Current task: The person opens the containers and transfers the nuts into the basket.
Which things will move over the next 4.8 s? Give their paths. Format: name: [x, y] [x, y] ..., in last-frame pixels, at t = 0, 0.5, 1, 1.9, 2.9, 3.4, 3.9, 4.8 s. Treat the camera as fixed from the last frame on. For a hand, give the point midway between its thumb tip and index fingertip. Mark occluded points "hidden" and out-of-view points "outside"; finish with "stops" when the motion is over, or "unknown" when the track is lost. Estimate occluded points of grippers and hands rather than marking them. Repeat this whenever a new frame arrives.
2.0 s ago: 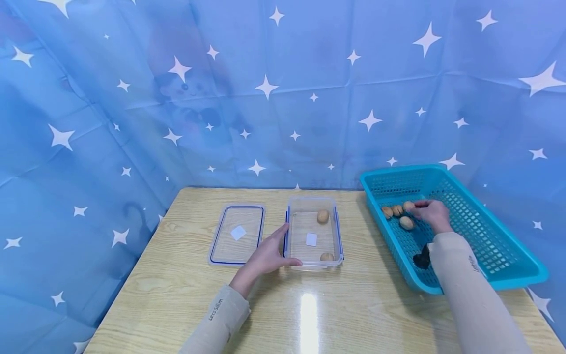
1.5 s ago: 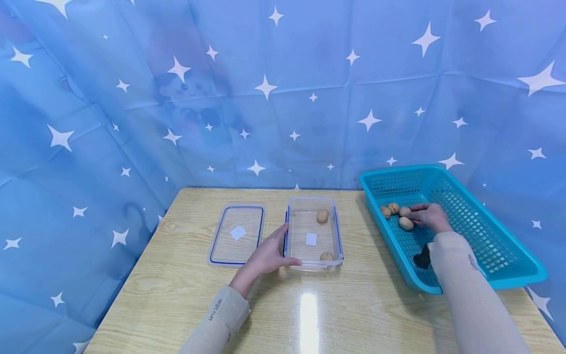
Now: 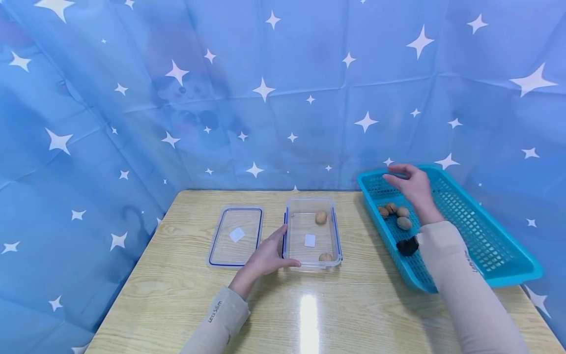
light brown walnut: [321, 217] [321, 217] [321, 217] [302, 214] [294, 229] [293, 223] [313, 196] [408, 187]
right hand: [395, 169] [370, 172] [343, 192] [308, 221] [300, 229] [301, 222] [323, 194] [417, 185]

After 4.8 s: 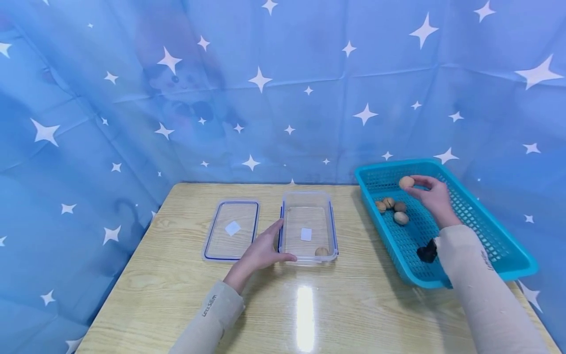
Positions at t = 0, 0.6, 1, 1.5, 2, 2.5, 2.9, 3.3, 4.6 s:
light brown walnut: [406, 183] [411, 209] stops
right hand: [416, 180] [422, 208] [420, 209] [424, 207] [425, 197] [421, 191] [411, 184] [395, 185] [310, 229]

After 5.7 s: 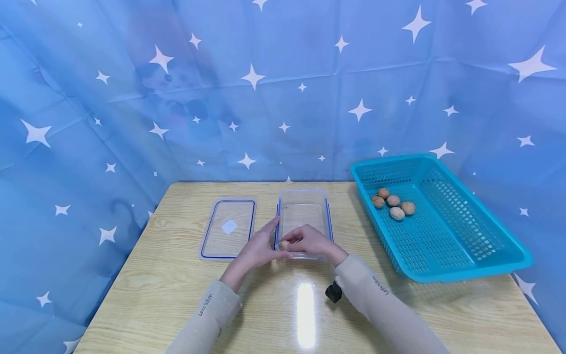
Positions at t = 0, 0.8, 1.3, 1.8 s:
light brown walnut: [285, 245] [322, 188] [372, 168] [390, 193]
right hand: [291, 245] [328, 185] [379, 163] [397, 189]

